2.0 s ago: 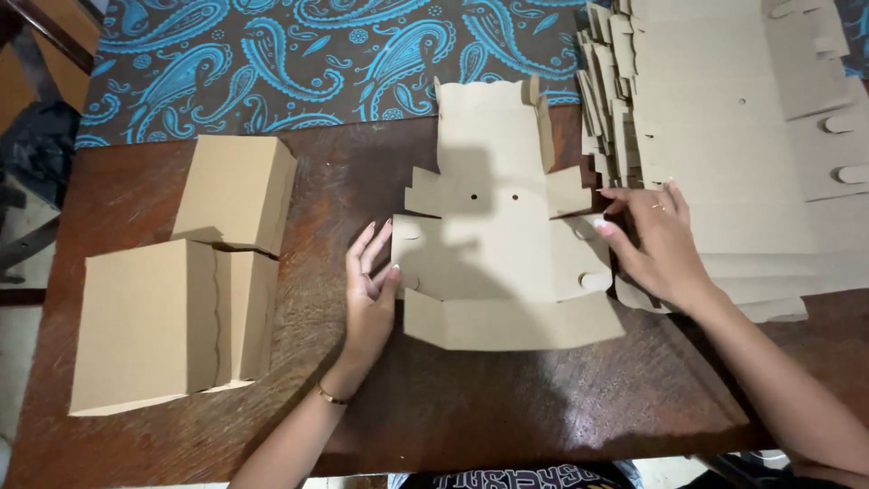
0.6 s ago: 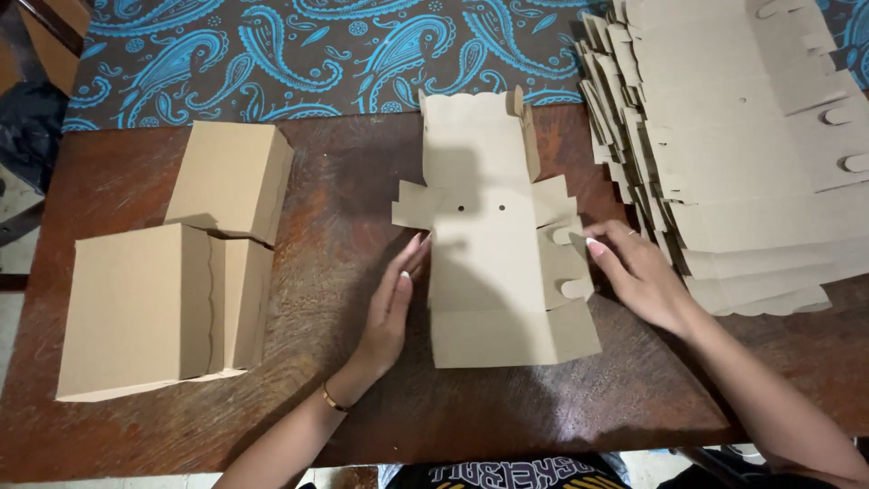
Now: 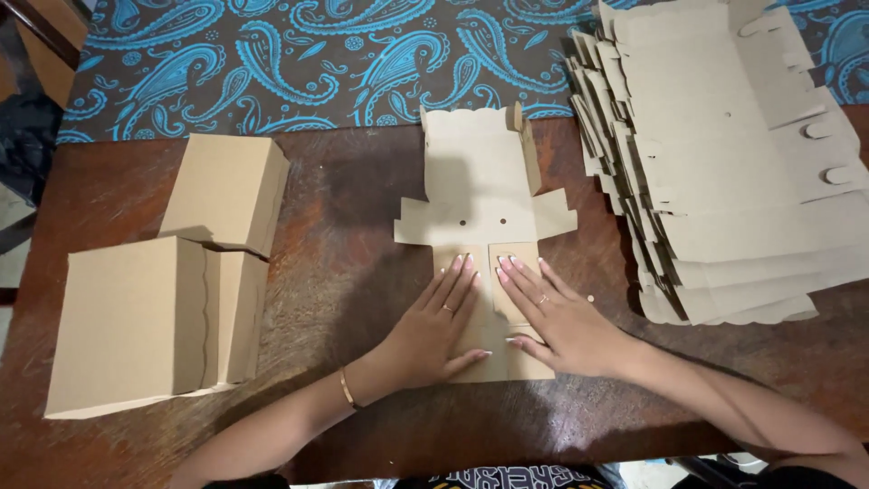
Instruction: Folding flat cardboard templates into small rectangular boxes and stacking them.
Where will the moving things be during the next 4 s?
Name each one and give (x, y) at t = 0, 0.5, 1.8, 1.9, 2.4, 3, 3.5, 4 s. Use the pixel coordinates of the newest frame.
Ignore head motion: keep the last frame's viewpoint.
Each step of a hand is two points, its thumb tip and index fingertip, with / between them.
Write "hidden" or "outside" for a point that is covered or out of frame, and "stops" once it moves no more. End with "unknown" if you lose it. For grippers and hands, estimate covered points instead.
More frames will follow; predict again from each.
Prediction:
brown cardboard box template: (485, 247) (487, 254) (514, 252) (512, 264) (489, 255) (490, 245) (471, 223) (474, 188)
left hand: (488, 357)/(482, 282) (495, 362)/(494, 293) (393, 289)/(436, 236) (444, 289)/(432, 242) (461, 295)/(390, 225) (480, 324)/(453, 254) (440, 280)/(432, 237) (476, 323)/(475, 275)
right hand: (510, 345)/(498, 283) (500, 361)/(491, 290) (592, 247)/(611, 203) (585, 248)/(603, 200) (524, 292)/(519, 243) (517, 306)/(506, 257) (506, 360)/(491, 289) (513, 331)/(505, 261)

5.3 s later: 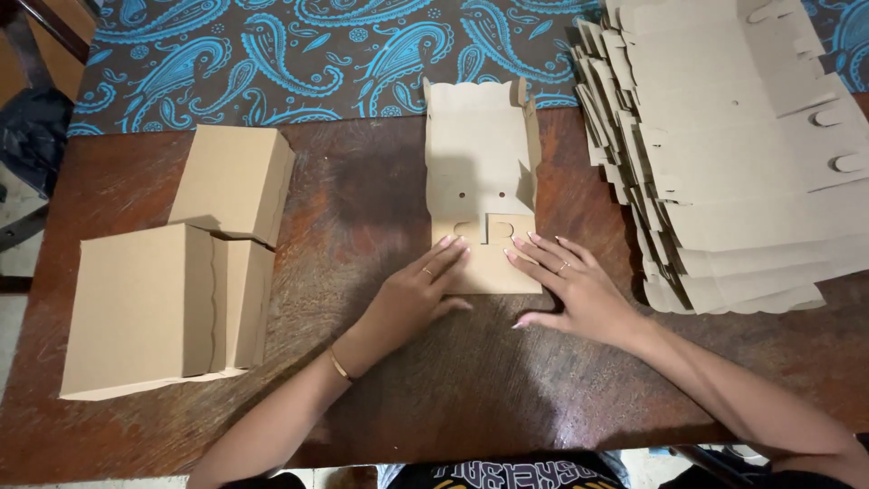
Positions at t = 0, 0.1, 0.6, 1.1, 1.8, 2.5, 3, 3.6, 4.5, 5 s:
brown cardboard box template: (482, 201) (481, 201) (492, 208) (495, 240) (499, 246) (505, 240) (500, 242) (498, 272) (493, 239) (486, 237)
left hand: (471, 306)/(468, 259) (469, 298)/(465, 261) (465, 289)/(469, 269) (469, 312)/(447, 278) (471, 288)/(457, 291) (475, 296)/(449, 251) (455, 295)/(455, 244) (477, 343)/(448, 282) (455, 272)/(417, 220) (456, 272)/(422, 213)
right hand: (514, 326)/(511, 263) (515, 318)/(515, 261) (529, 303)/(524, 278) (539, 298)/(535, 287) (541, 270)/(547, 285) (549, 258)/(543, 253) (527, 304)/(535, 225) (533, 334)/(520, 270) (538, 274)/(560, 229) (517, 293)/(525, 225)

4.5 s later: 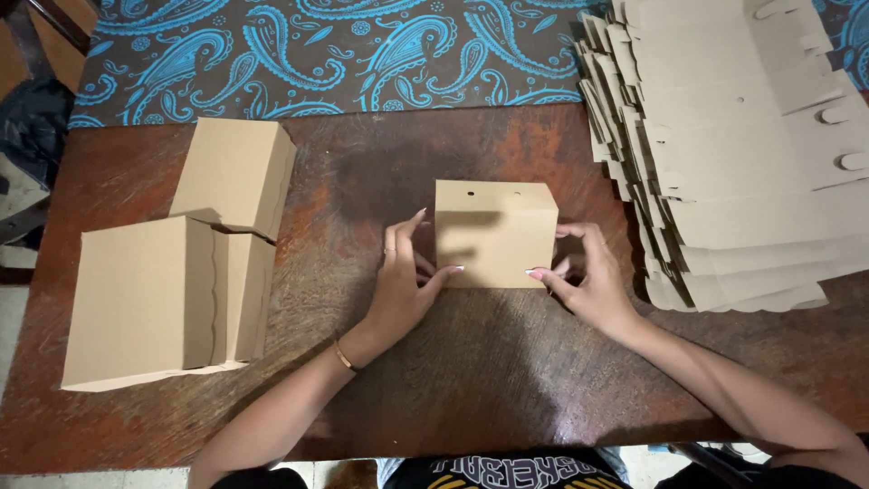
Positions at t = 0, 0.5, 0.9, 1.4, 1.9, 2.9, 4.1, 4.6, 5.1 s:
brown cardboard box template: (494, 235) (488, 234) (489, 235) (489, 234) (498, 243) (543, 153) (529, 160) (520, 154) (502, 142)
left hand: (456, 268)/(419, 215) (457, 268)/(424, 209) (467, 308)/(455, 221) (472, 299)/(463, 239) (448, 239)/(467, 226) (436, 55)/outside (549, 107)/(566, 77) (558, 115)/(570, 72) (562, 124)/(577, 73)
right hand: (540, 271)/(562, 226) (518, 289)/(527, 221) (519, 295)/(523, 231) (516, 299)/(517, 239) (560, 246)/(558, 228) (595, 78)/(660, 5) (615, 77)/(621, 96) (621, 96)/(611, 114) (594, 103)/(627, 86)

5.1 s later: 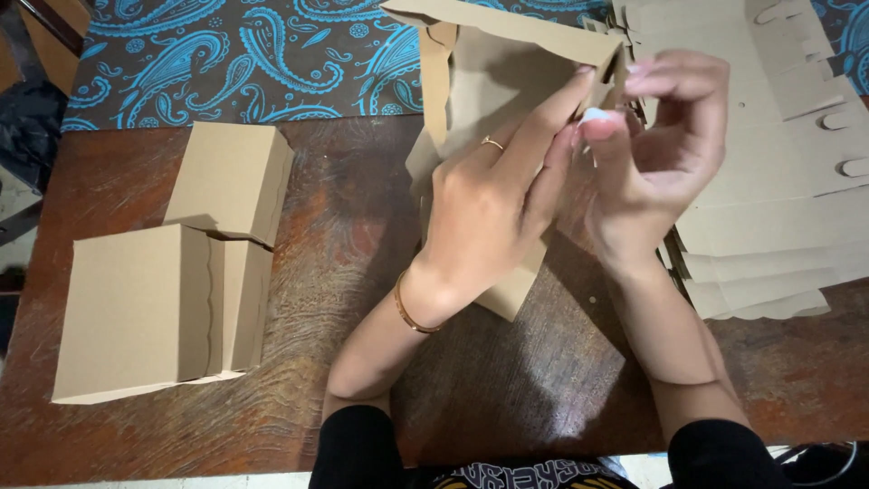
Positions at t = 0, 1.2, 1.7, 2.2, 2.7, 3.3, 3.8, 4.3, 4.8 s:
brown cardboard box template: (505, 149) (555, 137) (554, 130) (581, 138) (571, 161) (552, 164) (543, 178) (541, 172) (550, 167)
left hand: (567, 131)/(583, 80) (515, 80)/outside (518, 98)/(476, 7) (579, 133)/(578, 45) (564, 155)/(565, 110) (552, 123)/(519, 113) (546, 108)/(527, 142) (542, 116)/(500, 160) (555, 126)/(533, 113)
right hand: (601, 111)/(634, 93) (704, 33)/(718, 40) (647, 23)/(652, 31) (620, 82)/(633, 61) (650, 69)/(658, 69) (604, 91)/(602, 86) (567, 122)/(582, 99) (554, 140)/(572, 123) (589, 141)/(599, 107)

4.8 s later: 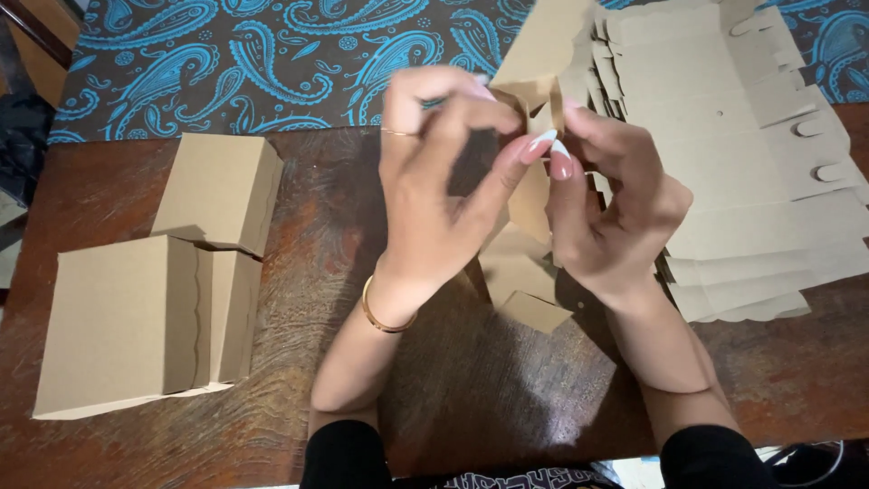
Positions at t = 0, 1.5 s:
brown cardboard box template: (532, 177) (465, 98)
left hand: (534, 137)/(514, 125) (314, 54)/(281, 3)
right hand: (570, 152)/(578, 119) (569, 181)/(640, 2)

